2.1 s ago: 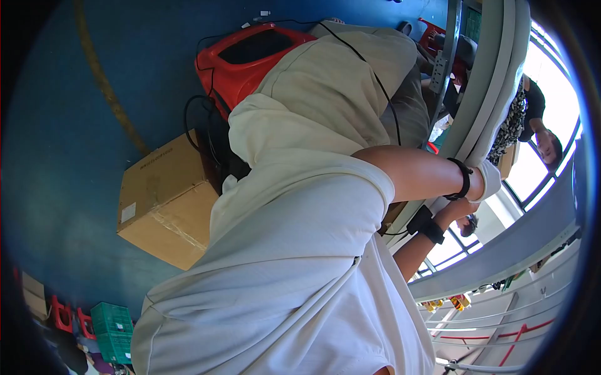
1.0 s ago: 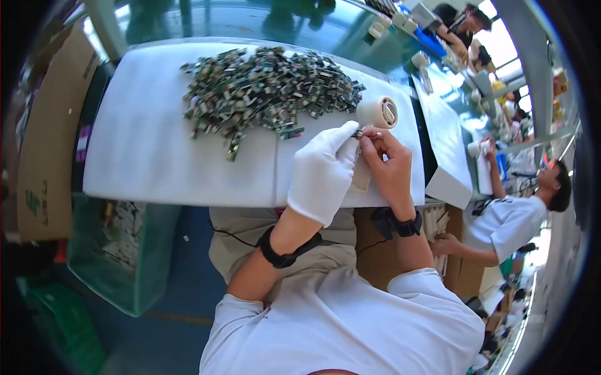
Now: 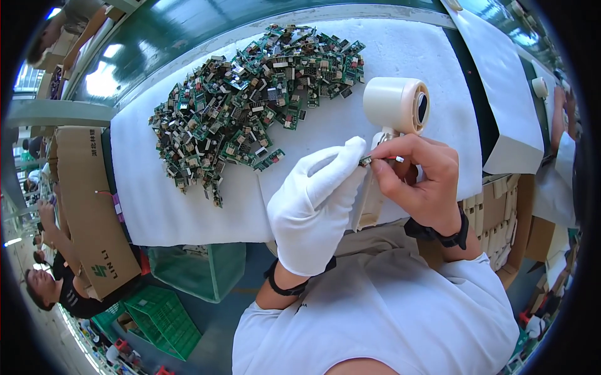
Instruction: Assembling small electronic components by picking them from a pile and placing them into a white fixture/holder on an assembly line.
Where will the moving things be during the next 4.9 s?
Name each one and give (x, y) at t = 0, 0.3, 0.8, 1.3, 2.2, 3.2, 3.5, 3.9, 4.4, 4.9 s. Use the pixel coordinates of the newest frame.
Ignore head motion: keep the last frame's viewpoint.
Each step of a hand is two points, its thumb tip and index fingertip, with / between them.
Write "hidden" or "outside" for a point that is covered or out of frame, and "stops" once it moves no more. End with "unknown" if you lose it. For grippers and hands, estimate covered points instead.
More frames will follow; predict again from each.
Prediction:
cream handheld fan housing: (392, 122) (384, 124) (382, 126) (383, 118) (379, 113) (405, 117) (416, 125) (416, 124) (435, 129) (419, 119)
small green circuit board: (365, 160) (366, 174) (365, 172) (362, 157) (361, 147) (333, 166) (327, 164) (312, 166) (324, 168) (328, 172)
left hand: (356, 175)/(356, 142) (356, 186)/(358, 150) (358, 188)/(362, 153) (356, 171)/(354, 137) (352, 162)/(349, 133) (326, 180)/(321, 152) (322, 179)/(307, 157) (304, 182)/(292, 161) (320, 184)/(301, 158) (317, 189)/(311, 162)
right hand: (378, 165)/(375, 156) (379, 175)/(377, 161) (376, 174)/(373, 160) (385, 161)/(376, 150) (381, 156)/(373, 138) (360, 175)/(368, 169) (349, 184)/(350, 175) (334, 185)/(338, 183) (341, 181)/(347, 156) (341, 185)/(344, 151)

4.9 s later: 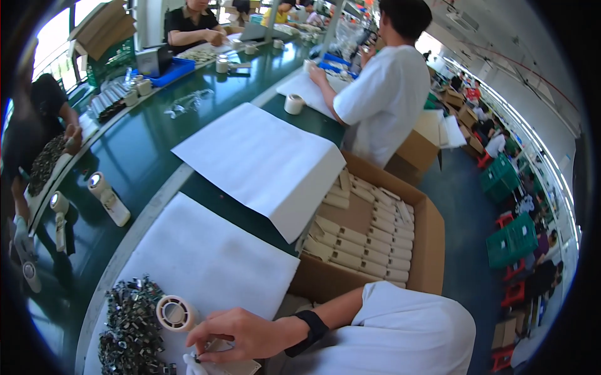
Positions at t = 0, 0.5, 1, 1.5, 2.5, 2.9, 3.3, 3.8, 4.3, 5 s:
cream handheld fan housing: (182, 319) (177, 326) (196, 321) (153, 156) (119, 184) stops
cream handheld fan housing: (104, 193) (104, 193) (104, 193) (104, 193) (182, 266) (196, 282) (187, 291) (184, 293) (188, 293) (202, 286)
small green circuit board: (197, 358) (208, 351) (212, 346) hidden hidden hidden hidden hidden hidden hidden
left hand: (205, 367)/(186, 360) (217, 359)/(203, 349) (219, 357)/(201, 346) (204, 362)/(194, 345) (202, 368)/(200, 361) (208, 369)/(198, 360) (176, 366)/(166, 353) (183, 360)/(166, 344) (185, 338)/(173, 333) (203, 343)/(190, 334)
right hand: (207, 359)/(190, 344) (222, 353)/(203, 340) (214, 332)/(171, 300) (147, 155)/(162, 142) (218, 298)/(233, 298) (228, 315)/(238, 307) (226, 325)/(232, 317) (224, 332)/(235, 324) (228, 326)/(233, 316) (234, 323)/(245, 316)

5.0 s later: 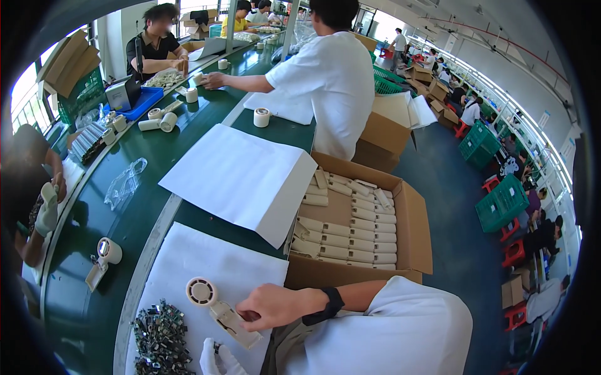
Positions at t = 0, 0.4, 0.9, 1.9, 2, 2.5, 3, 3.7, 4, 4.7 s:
cream handheld fan housing: (210, 300) (211, 310) (212, 312) (219, 317) (218, 317) (215, 321) (211, 330) (201, 336) (201, 324) (207, 321)
small green circuit board: (217, 347) hidden hidden (213, 351) (218, 349) (223, 345) (224, 352) (231, 336) (233, 337) (229, 340)
left hand: (222, 349)/(210, 344) (252, 353)/(244, 346) (254, 354)/(246, 347) (217, 355)/(204, 347) (222, 354)/(208, 345) (227, 352)/(215, 344) (225, 355)/(214, 347) (237, 346)/(225, 332) (240, 346)/(228, 336) (231, 346)/(221, 337)
right hand: (245, 326)/(253, 319) (239, 334)/(233, 328) (237, 337)/(232, 333) (232, 344)/(229, 342) (232, 343)/(229, 342) (234, 344)/(232, 342) (237, 350)/(232, 346) (240, 333)/(234, 329) (242, 336)/(234, 331) (238, 338)/(229, 336)

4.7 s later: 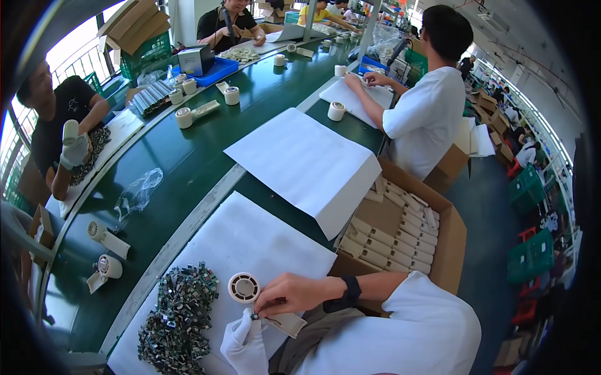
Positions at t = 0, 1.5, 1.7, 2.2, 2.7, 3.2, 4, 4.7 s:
cream handheld fan housing: (250, 293) (247, 295) (246, 288) (250, 293) (250, 291) (252, 289) (247, 290) (158, 279)
small green circuit board: (254, 317) (250, 318) (244, 312) (255, 302) (255, 308) (257, 312) (260, 306) hidden
left hand: (254, 323)/(247, 312) (253, 319)/(243, 309) (248, 319)/(237, 307) (256, 314)/(243, 300) (262, 318)/(251, 304) (261, 319)/(248, 305) (269, 322)/(249, 309) (222, 366)/(210, 365)
right hand: (266, 317)/(258, 313) (282, 331)/(268, 332) (281, 330)/(267, 332) (273, 316)/(262, 316) (272, 309)/(268, 303) (266, 307)/(261, 302) (268, 311)/(268, 305) (164, 163)/(156, 152)

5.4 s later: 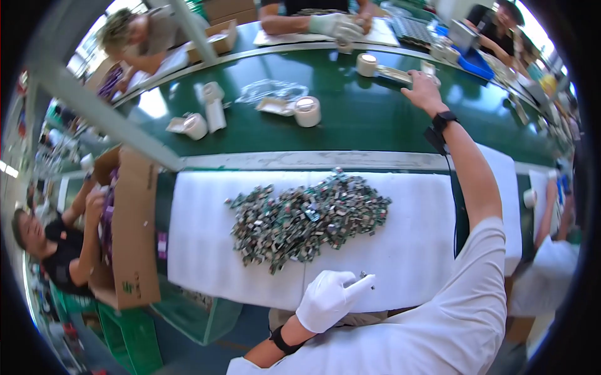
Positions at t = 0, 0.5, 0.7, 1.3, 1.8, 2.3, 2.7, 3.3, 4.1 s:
cream handheld fan housing: (377, 68) (371, 63) (365, 70) (429, 252) (403, 251) (392, 266) (409, 266) (397, 260) (398, 259)
small green circuit board: (364, 277) (360, 273) (358, 271) (353, 266) (350, 271) (348, 276) (345, 280) (347, 290) (354, 288)
left hand: (348, 292)/(367, 280) (360, 279)/(367, 266) (365, 269)/(367, 263) (362, 270)/(368, 261) (352, 272)/(351, 256) (353, 272)/(354, 257) (345, 281)/(350, 258) (346, 291)/(352, 279) (355, 295)/(362, 283)
right hand: (399, 90)/(408, 73) (372, 75)/(379, 69) (366, 76)/(371, 80) (417, 277)/(436, 256) (387, 280)/(383, 261) (374, 291)/(374, 274) (363, 297)/(380, 279) (371, 282)/(367, 274) (363, 281)/(364, 268)

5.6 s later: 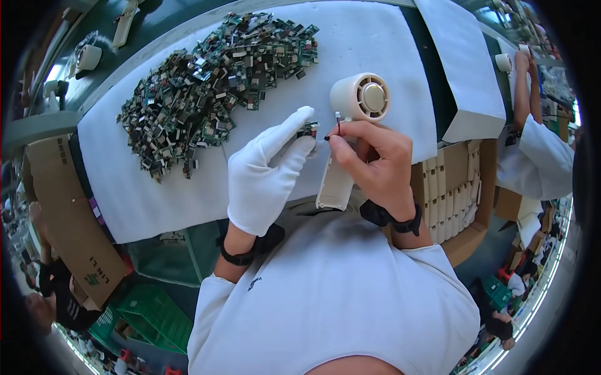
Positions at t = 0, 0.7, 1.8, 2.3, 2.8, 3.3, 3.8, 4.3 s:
cream handheld fan housing: (355, 112) (340, 120) (332, 125) (346, 117) (347, 119) (341, 124) (349, 116) (350, 114)
small green circuit board: (308, 129) (301, 145) (305, 155) (308, 144) (313, 142) (312, 151) (328, 142) (329, 145)
left hand: (308, 145)/(304, 113) (295, 160)/(296, 134) (293, 163)/(299, 143) (303, 152)/(301, 132) (302, 153)/(305, 129) (302, 159)/(302, 136) (314, 154)/(319, 126) (317, 156)/(321, 130)
right hand: (337, 142)/(338, 135) (319, 156)/(321, 141) (318, 163)/(318, 151) (330, 157)/(324, 141) (330, 172)/(319, 157) (337, 161)/(337, 151) (342, 148)/(339, 139) (344, 152)/(342, 147)

